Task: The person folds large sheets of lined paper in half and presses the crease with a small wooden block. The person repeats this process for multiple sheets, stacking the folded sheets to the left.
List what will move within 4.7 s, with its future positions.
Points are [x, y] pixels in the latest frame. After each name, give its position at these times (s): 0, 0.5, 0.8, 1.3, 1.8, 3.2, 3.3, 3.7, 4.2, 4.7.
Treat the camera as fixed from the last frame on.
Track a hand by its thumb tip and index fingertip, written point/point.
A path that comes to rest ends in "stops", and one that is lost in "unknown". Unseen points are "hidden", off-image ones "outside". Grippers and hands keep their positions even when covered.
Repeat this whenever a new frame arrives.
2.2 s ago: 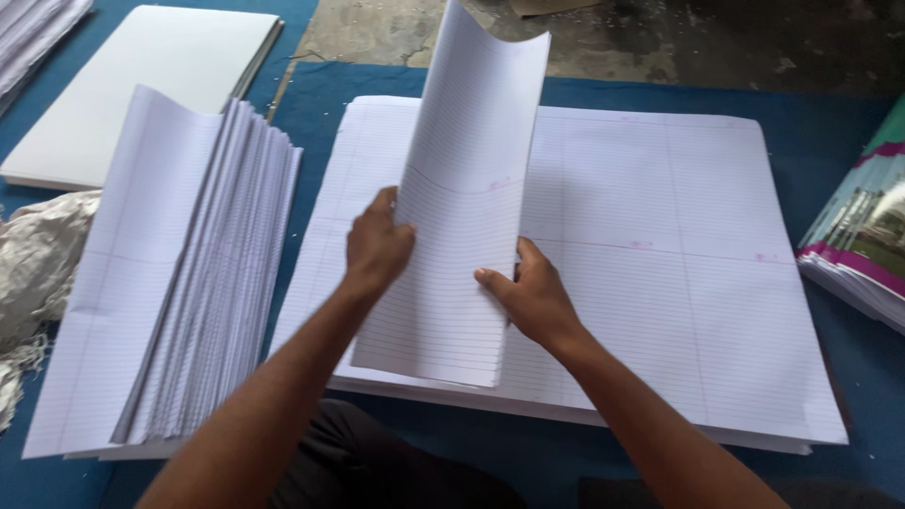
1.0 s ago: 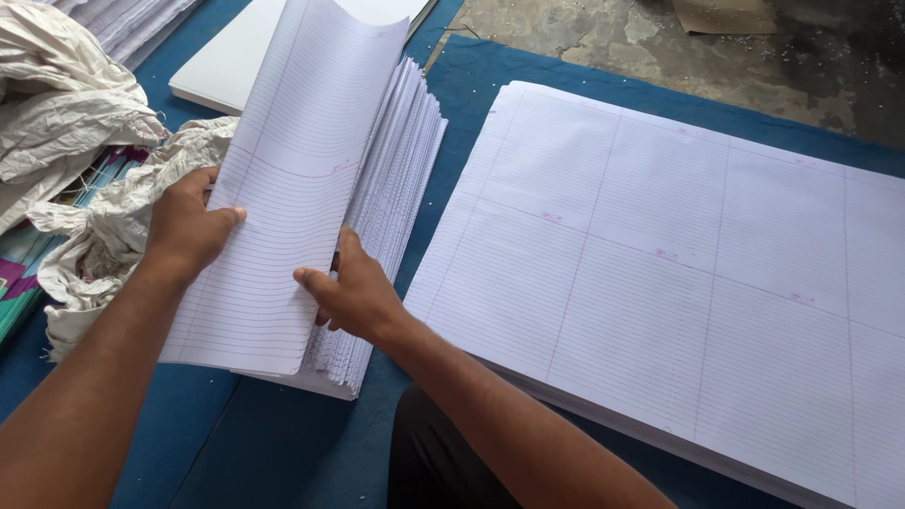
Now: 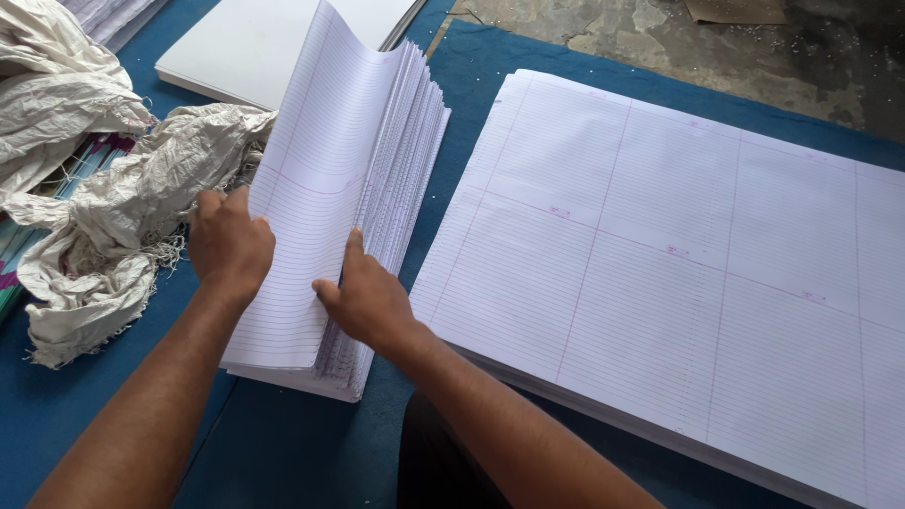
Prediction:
left hand: [262, 220]/[241, 190] [260, 218]/[242, 191] [285, 188]/[268, 152] [514, 204]/[516, 170] [652, 325]/[651, 303] [845, 406]/[853, 372] [849, 405]/[852, 371] [853, 406]/[858, 368] [856, 407]/[860, 368] [861, 408]/[868, 368]
right hand: [317, 284]/[364, 234] [312, 286]/[368, 240] [348, 247]/[383, 212] [544, 278]/[546, 263] [695, 363]/[693, 335] outside outside outside outside outside

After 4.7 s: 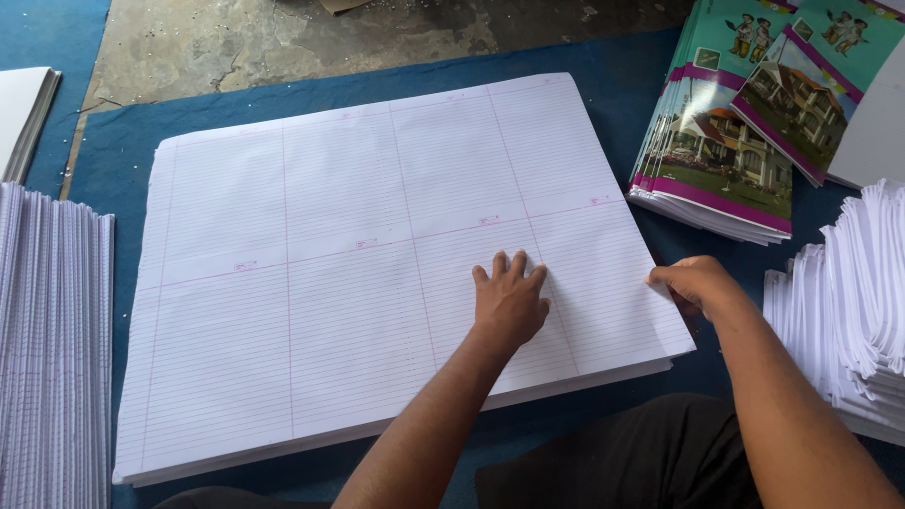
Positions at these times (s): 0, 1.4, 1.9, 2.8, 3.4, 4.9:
left hand: [545, 305]/[542, 269] [545, 305]/[542, 266] [546, 304]/[542, 266] [547, 304]/[543, 266] [555, 302]/[548, 289] [525, 172]/[546, 186]
right hand: [651, 280]/[661, 284] [647, 282]/[665, 281] [648, 280]/[657, 270] [655, 276]/[659, 266] [681, 311]/[681, 322] [656, 359]/[683, 360]

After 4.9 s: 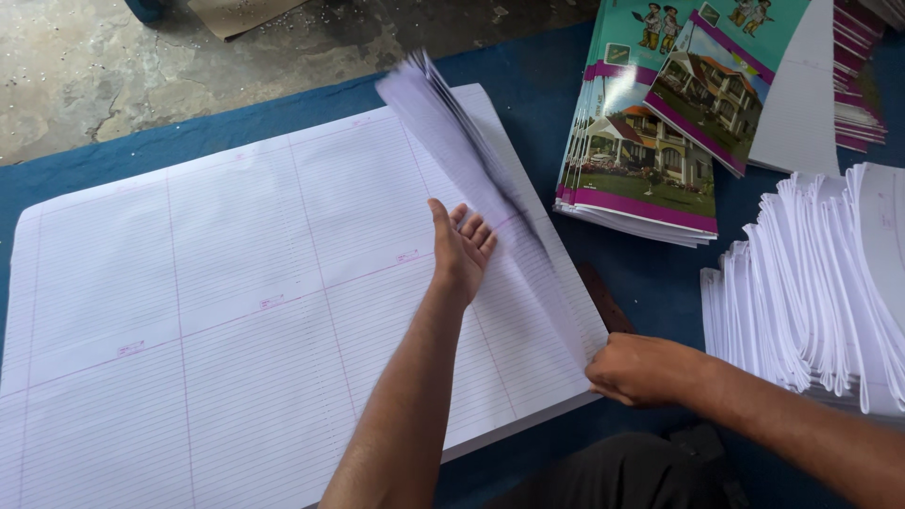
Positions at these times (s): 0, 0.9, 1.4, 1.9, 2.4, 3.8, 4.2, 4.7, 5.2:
left hand: [432, 204]/[464, 211] [498, 204]/[490, 203] [497, 218]/[450, 187] [513, 215]/[498, 205] [505, 218]/[499, 209] [502, 218]/[505, 230] [502, 219]/[505, 229] [489, 214]/[465, 192] [509, 205]/[507, 227]
right hand: [590, 394]/[617, 391] [589, 393]/[616, 391] [589, 394]/[616, 393] [590, 393]/[614, 391] [591, 394]/[616, 392] [584, 371]/[631, 358] [534, 234]/[543, 249] [562, 239]/[561, 255] [539, 239]/[548, 248]

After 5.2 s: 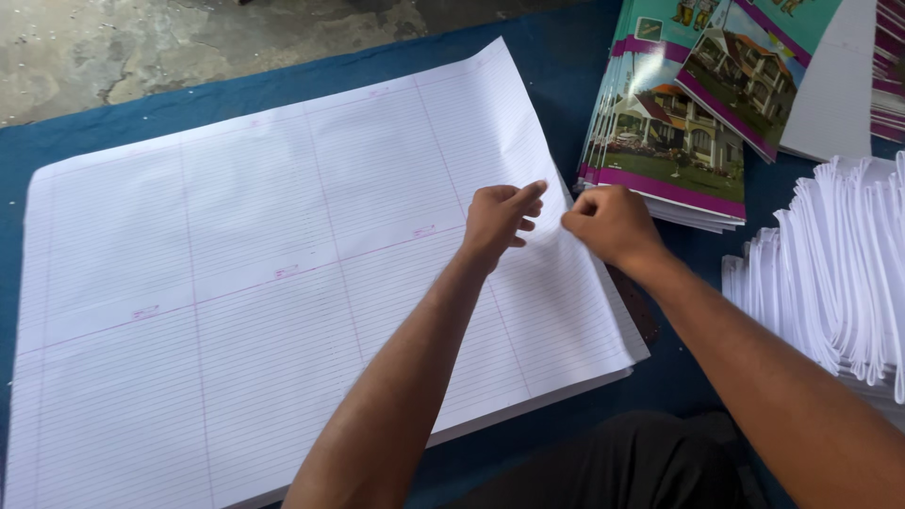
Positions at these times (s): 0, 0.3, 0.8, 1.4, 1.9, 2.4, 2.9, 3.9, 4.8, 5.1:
large lined paper sheets: [341, 262] [334, 262] [388, 259] [264, 297] [195, 308] [182, 309] [186, 306] [192, 307] [191, 319] [186, 323]
left hand: [539, 186]/[535, 210] [493, 203]/[489, 219] [329, 269]/[327, 278] [150, 341]/[145, 344] [43, 367]/[38, 375] [26, 372]/[22, 378] [35, 372]/[22, 373] [80, 347]/[79, 325] [259, 369]/[241, 277] [255, 373]/[235, 278]
right hand: [568, 222]/[577, 231] [488, 226]/[505, 234] [395, 285]/[412, 250] [334, 321]/[355, 245] [275, 330]/[300, 245] [269, 333]/[291, 249] [280, 285]/[304, 232] [289, 299]/[295, 240] [362, 285]/[379, 241] [482, 265]/[488, 241]

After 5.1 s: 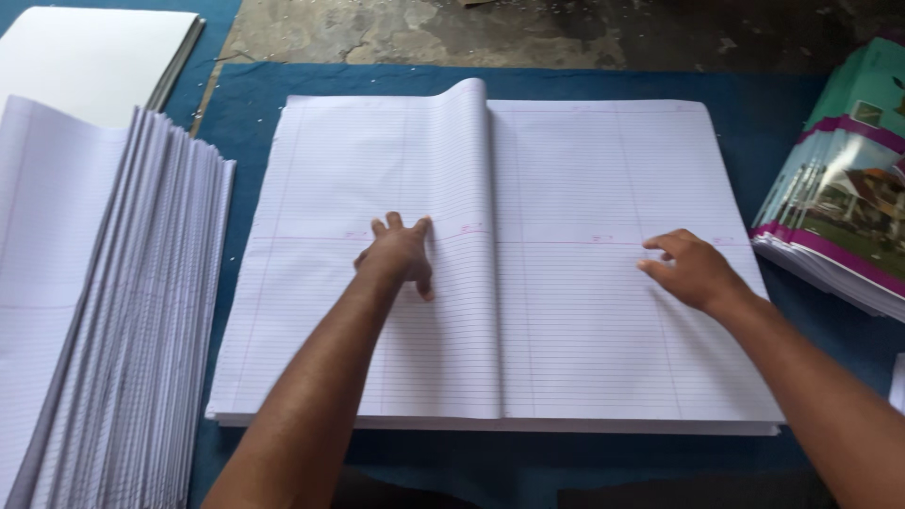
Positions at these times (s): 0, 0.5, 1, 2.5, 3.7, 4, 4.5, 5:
small dark wooden block: hidden [795, 362] [791, 341] [509, 291] [509, 128] [509, 117] [512, 140] [505, 210]
right hand: [639, 264]/[646, 246] [790, 332]/[795, 312] [785, 348]/[796, 347] [513, 302]/[491, 279] [510, 139]/[511, 108] [507, 127]/[518, 99] [507, 149]/[505, 118] [507, 221]/[493, 193]

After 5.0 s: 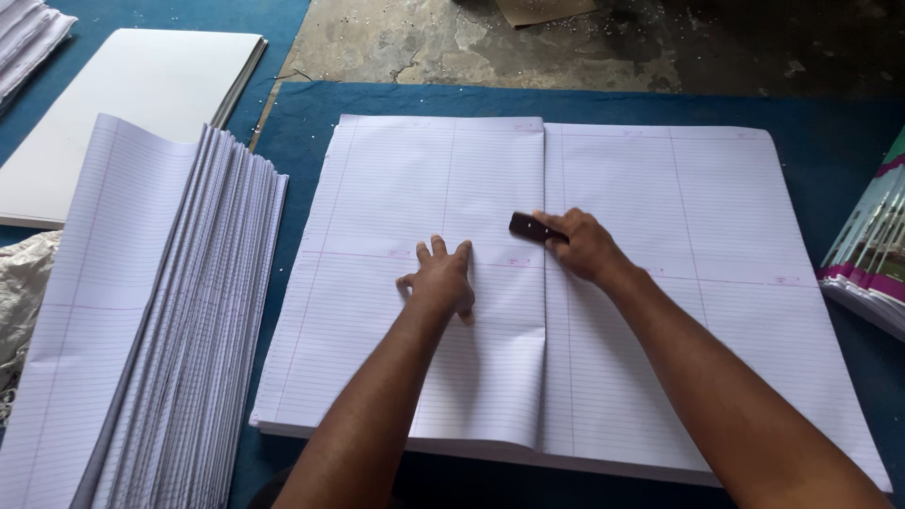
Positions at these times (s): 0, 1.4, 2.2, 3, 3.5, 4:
large lined paper sheets: [427, 263] [427, 261] [426, 262] [429, 257] [461, 253] [534, 257]
small dark wooden block: [549, 233] [567, 413] [680, 299] [695, 301] stops
left hand: [470, 318]/[469, 243] [472, 324]/[452, 268] [472, 326]/[450, 274] [406, 266]/[396, 256] [355, 279]/[337, 276] [415, 274]/[406, 268]
right hand: [549, 243]/[536, 215] [570, 420]/[535, 404] [683, 302]/[674, 288] [537, 256]/[548, 268] [576, 244]/[580, 258] [635, 237]/[644, 249]

